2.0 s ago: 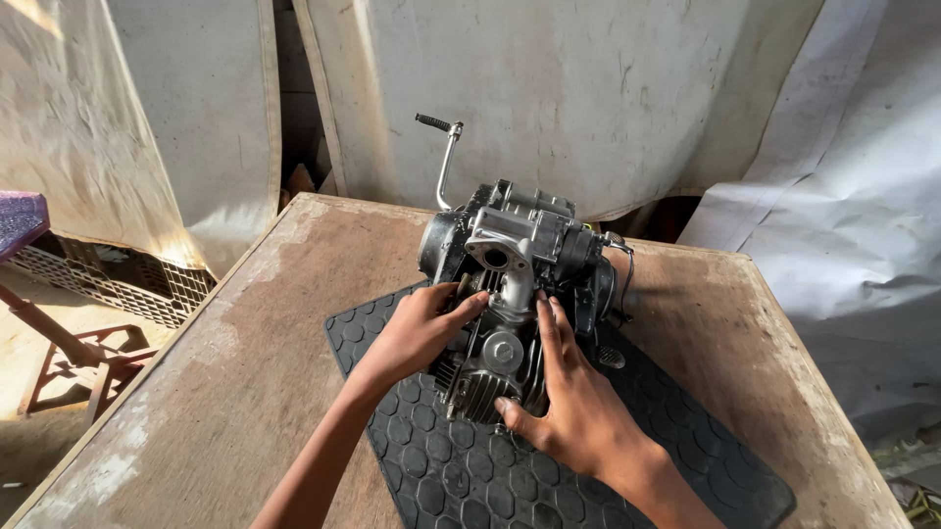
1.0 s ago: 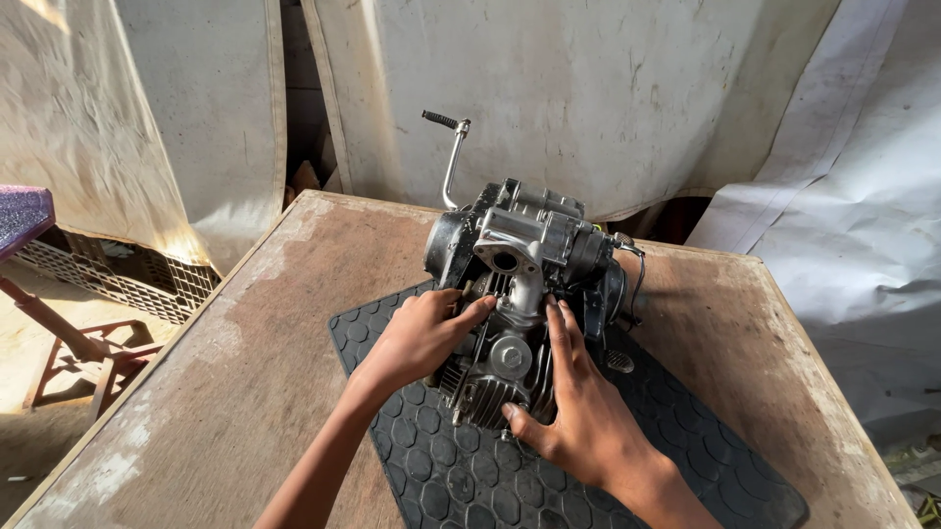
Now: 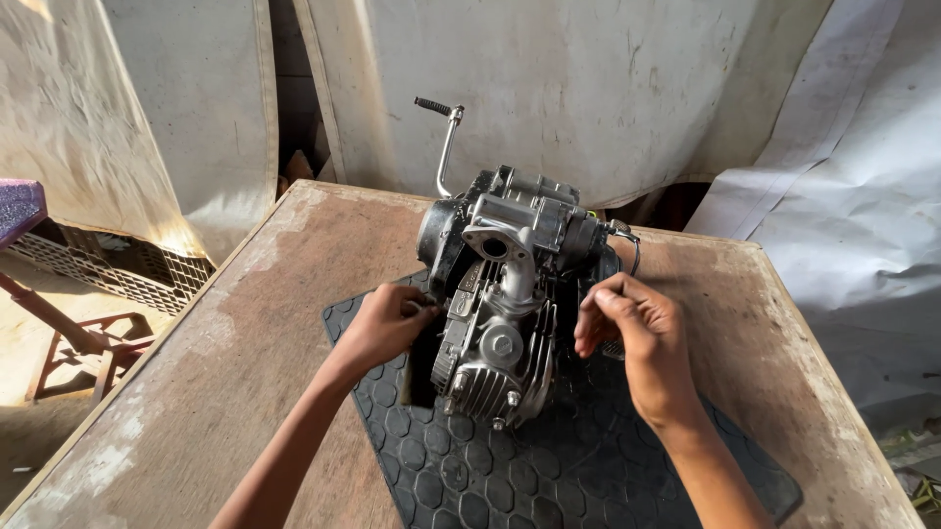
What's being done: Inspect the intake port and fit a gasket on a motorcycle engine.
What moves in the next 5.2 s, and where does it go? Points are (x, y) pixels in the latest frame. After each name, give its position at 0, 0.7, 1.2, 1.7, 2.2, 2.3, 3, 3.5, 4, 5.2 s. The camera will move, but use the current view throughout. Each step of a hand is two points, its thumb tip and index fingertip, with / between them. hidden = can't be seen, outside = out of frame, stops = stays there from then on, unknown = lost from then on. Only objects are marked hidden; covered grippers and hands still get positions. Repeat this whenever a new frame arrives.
dark olive sandpaper sheet: (421, 357) (432, 417) (432, 417) (432, 417) (432, 417) (432, 417) (419, 428) (359, 345) (520, 341) (505, 344)
left hand: (435, 312)/(432, 313) (504, 458)/(498, 452) outside outside outside outside (430, 412)/(406, 363) (378, 357)/(382, 336) (490, 305)/(491, 285) (489, 263)/(503, 265)
right hand: (603, 292)/(583, 309) (715, 245)/(705, 241) (686, 292)/(678, 281) (681, 293)/(667, 280) (677, 292)/(669, 280) (671, 286)/(669, 279) (633, 299)/(620, 298) (644, 303)/(664, 249) (534, 351)/(544, 277) (488, 392)/(527, 340)

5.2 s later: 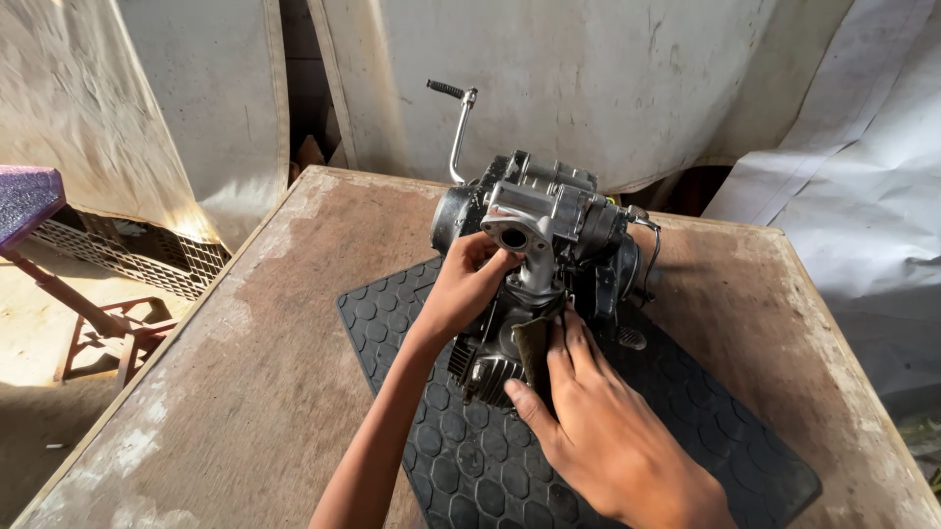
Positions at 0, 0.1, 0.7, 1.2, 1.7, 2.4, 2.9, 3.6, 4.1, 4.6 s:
dark olive sandpaper sheet: (531, 335) (535, 337) (546, 330) (549, 326) (553, 331) (581, 355) (574, 354) (553, 334) (561, 329) (563, 330)
left hand: (514, 251)/(527, 253) (513, 253)/(527, 254) (513, 258)/(525, 261) (521, 260)/(534, 262) (522, 260)/(531, 267) (525, 260)/(532, 269) (522, 258)/(529, 269) (522, 259)/(532, 266) (524, 260)/(535, 263) (528, 264)/(530, 275)
right hand: (516, 384)/(553, 331) (513, 370)/(551, 351) (520, 370)/(575, 301) (516, 379)/(578, 303) (531, 417)/(586, 309) (569, 427)/(586, 287) (544, 416)/(584, 289) (529, 451)/(580, 340) (532, 412)/(578, 324) (530, 402)/(589, 325)

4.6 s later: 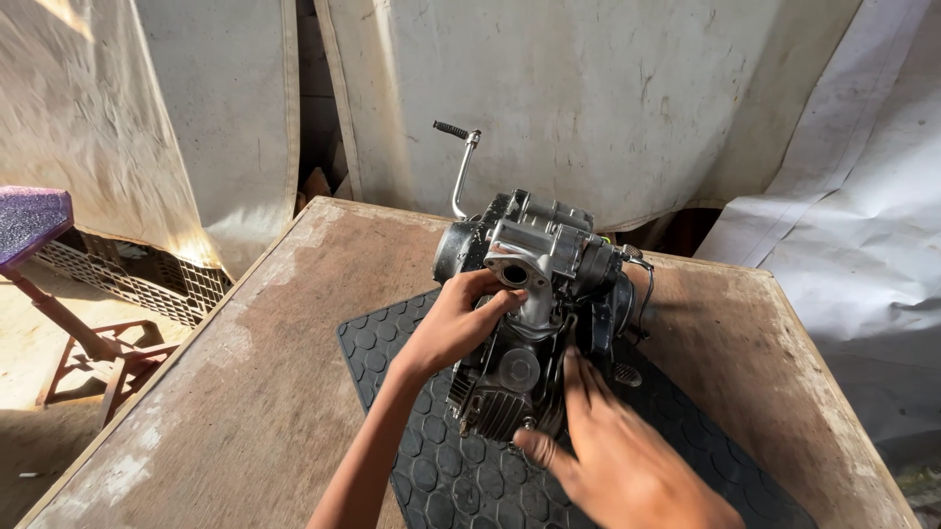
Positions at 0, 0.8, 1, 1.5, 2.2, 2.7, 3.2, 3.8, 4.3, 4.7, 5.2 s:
right hand: (519, 432)/(578, 355) (520, 397)/(580, 320) (511, 430)/(583, 353) (504, 402)/(576, 344) (499, 453)/(565, 371) (502, 434)/(573, 363) (503, 434)/(578, 349) (497, 437)/(567, 360) (510, 388)/(570, 322) (504, 413)/(570, 318) (509, 441)/(569, 342)

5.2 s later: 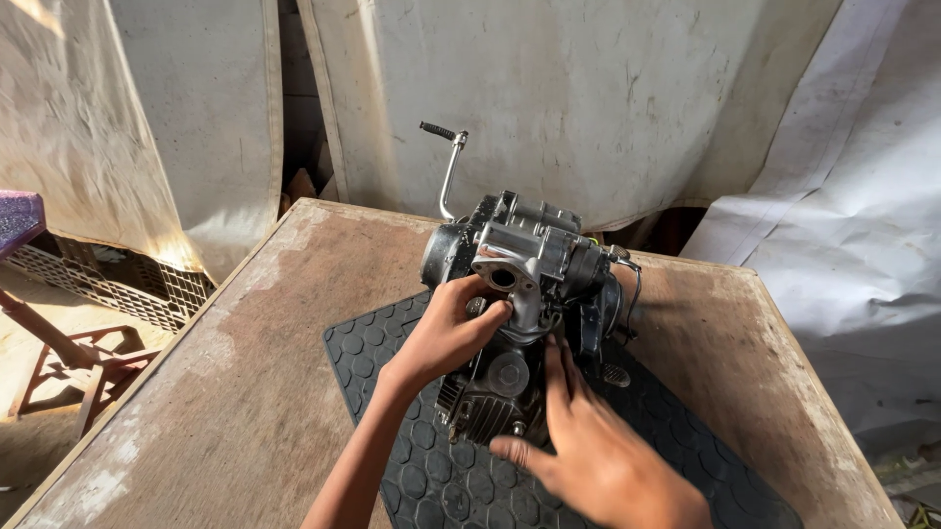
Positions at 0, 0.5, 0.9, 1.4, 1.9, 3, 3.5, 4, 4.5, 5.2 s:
left hand: (501, 310)/(513, 303) (502, 310)/(512, 303) (503, 307)/(507, 315) (490, 325)/(504, 310) (498, 330)/(507, 314) (504, 323)/(503, 315) stops
right hand: (499, 443)/(559, 344) (500, 440)/(563, 358) (503, 423)/(563, 349) (508, 395)/(568, 330) (513, 383)/(574, 328) (496, 402)/(564, 339) (510, 384)/(567, 324) (498, 405)/(573, 327) (497, 433)/(568, 350) (493, 416)/(568, 332)

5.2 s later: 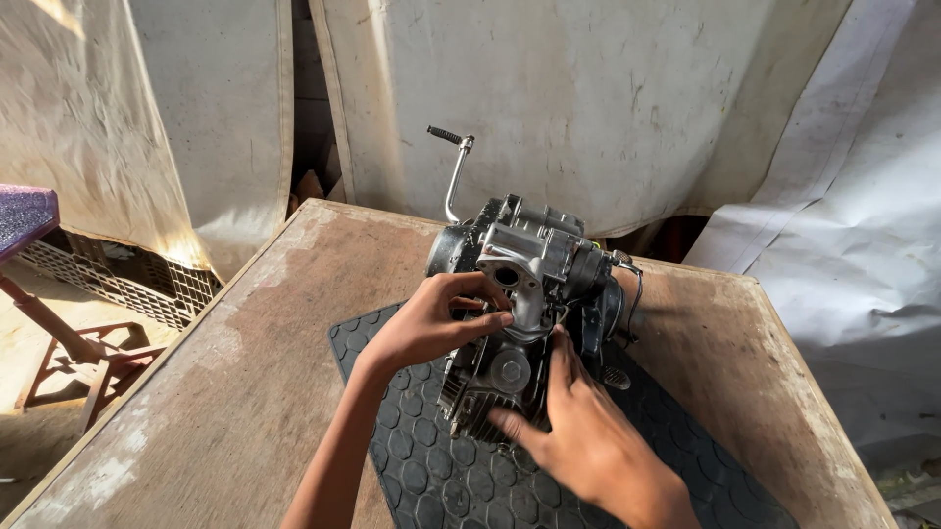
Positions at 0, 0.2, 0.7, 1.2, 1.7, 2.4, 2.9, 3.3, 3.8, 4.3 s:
dark olive sandpaper sheet: (541, 364) (542, 362) (554, 391) (546, 382) (537, 384) (548, 355) stops
left hand: (510, 321)/(507, 313) (510, 321)/(507, 316) (510, 319)/(507, 311) (511, 318)/(508, 314) (509, 316)/(505, 313) (510, 317)/(508, 308) (510, 320)/(508, 308) (491, 315)/(509, 306) (502, 318)/(505, 312) (504, 337)/(508, 309)
right hand: (493, 411)/(567, 330) (505, 442)/(564, 353) (555, 476)/(551, 401) (568, 357)/(555, 315) (552, 376)/(550, 353) (489, 458)/(544, 374) (490, 471)/(540, 373) (509, 431)/(557, 329) stops

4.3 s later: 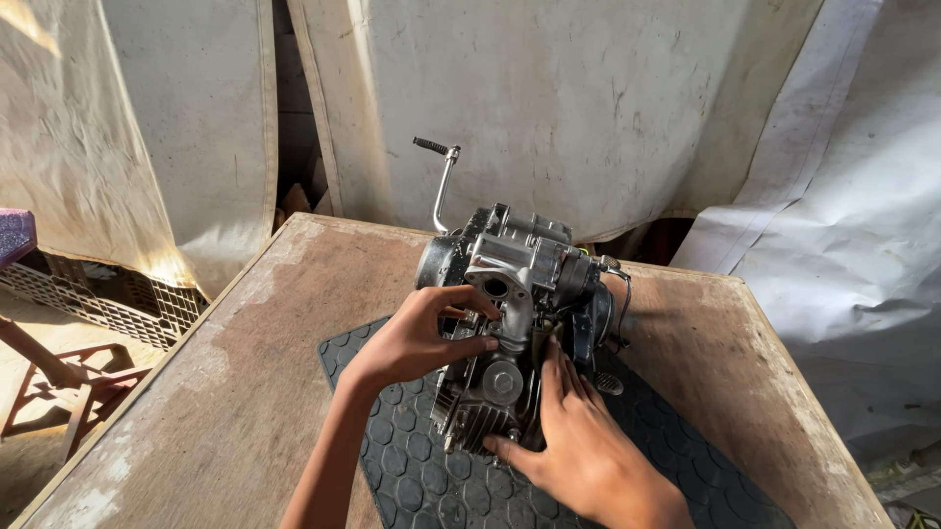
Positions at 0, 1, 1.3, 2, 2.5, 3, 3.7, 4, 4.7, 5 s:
left hand: (491, 351)/(495, 322) (489, 351)/(497, 318) (491, 346)/(496, 323) (499, 328)/(489, 303) (490, 305)/(502, 275) (487, 301)/(513, 267) (491, 306)/(522, 270) (482, 304)/(503, 295) stops
right hand: (499, 445)/(552, 341) (502, 455)/(552, 361) (499, 466)/(548, 373) (490, 438)/(554, 356) (488, 443)/(545, 357) (492, 425)/(535, 345) (504, 399)/(548, 328) (497, 444)/(552, 359) (501, 409)/(556, 341) (487, 471)/(552, 384)

